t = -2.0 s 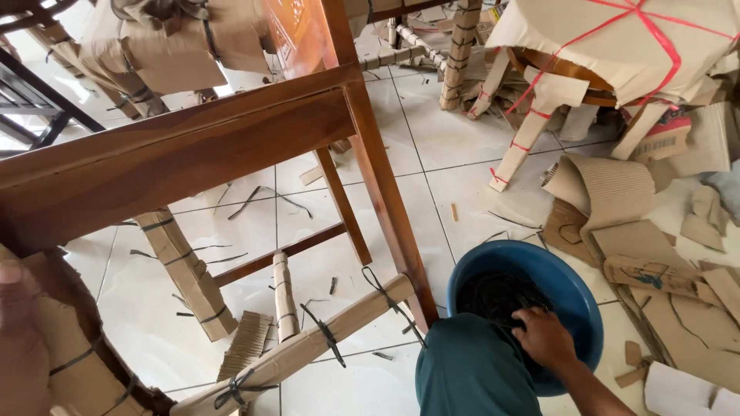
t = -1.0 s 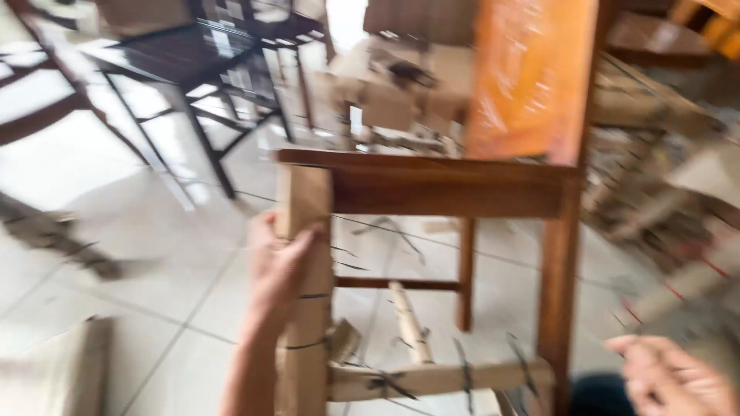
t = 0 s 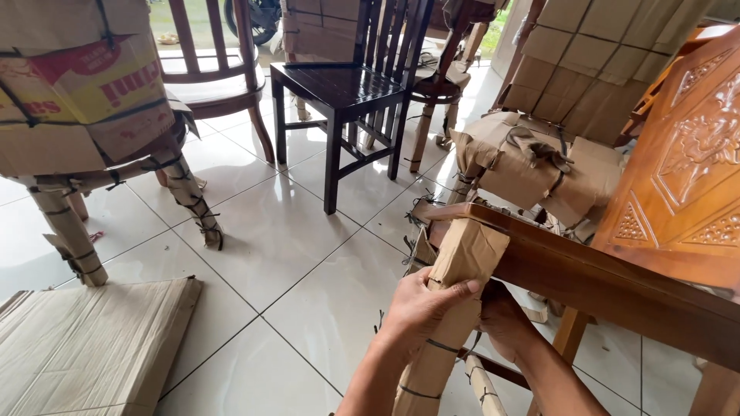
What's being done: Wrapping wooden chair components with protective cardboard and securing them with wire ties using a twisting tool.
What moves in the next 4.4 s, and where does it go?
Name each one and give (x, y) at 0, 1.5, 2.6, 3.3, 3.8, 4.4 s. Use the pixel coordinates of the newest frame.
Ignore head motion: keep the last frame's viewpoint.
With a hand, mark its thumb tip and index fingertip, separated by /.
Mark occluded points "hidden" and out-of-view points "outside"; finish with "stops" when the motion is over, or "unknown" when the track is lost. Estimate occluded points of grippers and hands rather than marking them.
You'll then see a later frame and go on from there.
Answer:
black tie strip: hidden (497, 278) (467, 270) (464, 265) (458, 257) (462, 285)
left hand: (477, 284)/(465, 284) (480, 278)/(493, 266) (479, 271)/(482, 285) (468, 269)/(462, 239) (461, 263)/(447, 225) (449, 308)/(457, 258)
right hand: (455, 284)/(465, 300) (504, 280)/(505, 291) (490, 287)/(490, 273) (475, 292)/(478, 268) (483, 285)/(473, 270) (500, 296)/(469, 281)

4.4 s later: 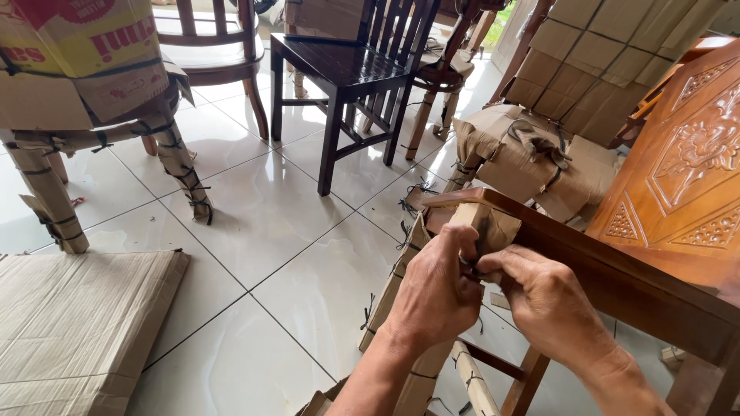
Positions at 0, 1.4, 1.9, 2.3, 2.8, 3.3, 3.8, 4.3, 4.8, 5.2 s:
black tie strip: (472, 268) (471, 258) (461, 254) (480, 256) (450, 249) (486, 261) (496, 262) (487, 253) (497, 258) (483, 243)
left hand: (459, 289)/(471, 239) (457, 250)/(445, 267) (456, 242)/(458, 258) (463, 249)/(459, 262) (439, 235)/(439, 255) (446, 228)/(446, 245) (487, 238)/(469, 251) (486, 265)/(489, 251) (475, 252)/(479, 247) (480, 252)/(484, 258)
right hand: (506, 280)/(477, 264) (519, 276)/(514, 290) (491, 241)/(483, 254) (537, 260)/(529, 276) (483, 251)/(477, 266) (538, 267)/(530, 285) (559, 270)/(547, 286) (518, 249)/(512, 269) (537, 257)/(530, 279) (517, 240)/(492, 239)

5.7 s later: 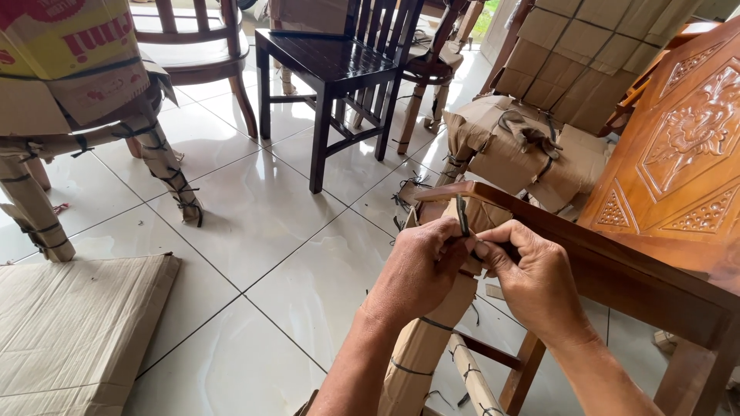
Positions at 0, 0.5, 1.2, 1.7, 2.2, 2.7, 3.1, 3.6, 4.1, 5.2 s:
black tie strip: (466, 229) (463, 229) (461, 223) (463, 223) (463, 239) (469, 247) (468, 246) (465, 246) stops
left hand: (469, 244)/(473, 246) (466, 240)/(464, 248) (458, 239)/(457, 225) (456, 257)/(458, 215) (450, 253)/(458, 221) (468, 258)/(463, 247) (462, 251)/(462, 247) (443, 248)/(444, 257) (429, 242)/(428, 237) (458, 348)/(418, 336)
right hand: (480, 243)/(477, 241) (479, 245)/(475, 236) (473, 249)/(476, 237) (468, 255)/(468, 240) (478, 255)/(468, 251) (472, 246)/(465, 253) (471, 246)/(466, 251) (491, 246)/(494, 260) (576, 309)/(572, 297) (651, 402)/(640, 406)

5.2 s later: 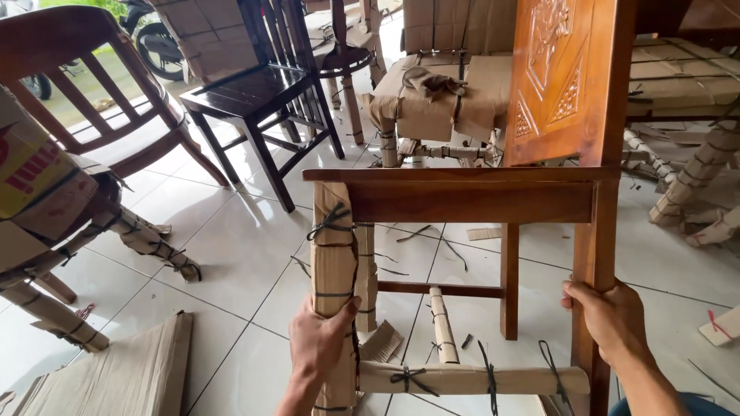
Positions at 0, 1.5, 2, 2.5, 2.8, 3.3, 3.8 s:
carved brown wooden chair: (474, 199) (430, 305) (429, 302) (447, 287) (451, 259) (444, 195) (441, 195)
left hand: (358, 302)/(340, 304) (313, 352)/(285, 346) (318, 356)/(292, 346) (325, 337)/(306, 338) (320, 329)/(297, 329) (325, 272)/(301, 274) (246, 364)/(265, 362)
right hand: (568, 284)/(565, 291) outside unknown

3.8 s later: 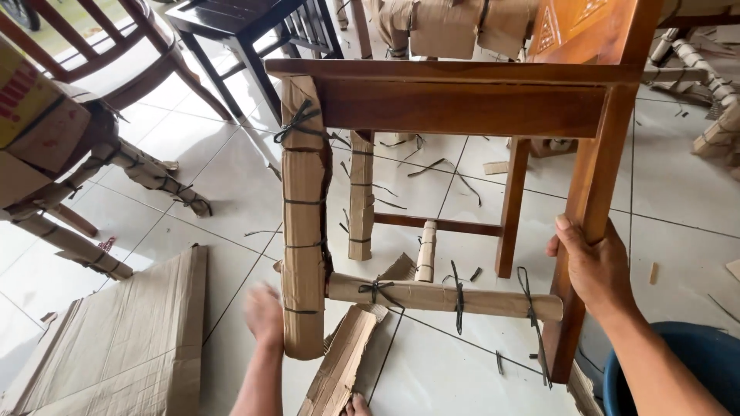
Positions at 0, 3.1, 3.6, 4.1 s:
carved brown wooden chair: (462, 106) hidden (461, 90) (454, 75)
long creased cardboard piece: hidden outside outside (646, 237)
left hand: (258, 286)/(277, 284) outside unknown

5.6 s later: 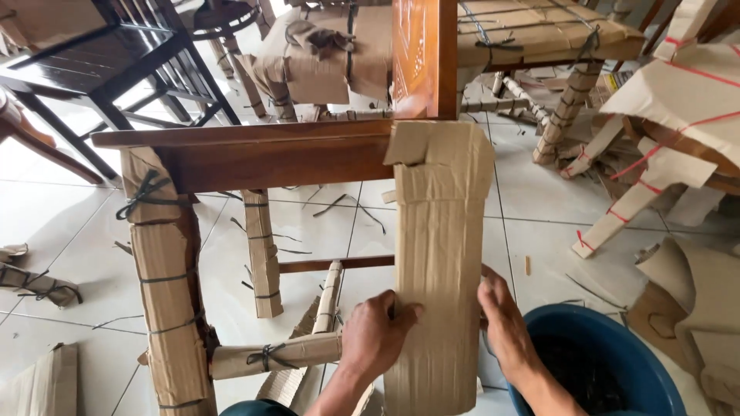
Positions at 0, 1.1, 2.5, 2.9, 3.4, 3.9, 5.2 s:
long creased cardboard piece: (439, 272) (481, 266) (462, 267) (455, 266) (447, 263) (450, 266) (472, 264)
left hand: (419, 308)/(392, 326) (431, 315)/(429, 305) (480, 219)/(447, 171) (474, 206)/(452, 165) (457, 215)/(446, 171) (445, 263)/(412, 277) (458, 289)/(435, 253)
right hand: (484, 282)/(474, 265) (512, 289)/(518, 279) (490, 274)/(494, 250) (440, 284)/(461, 248) (428, 284)/(441, 257) (429, 286)/(439, 261) (475, 270)/(481, 260)

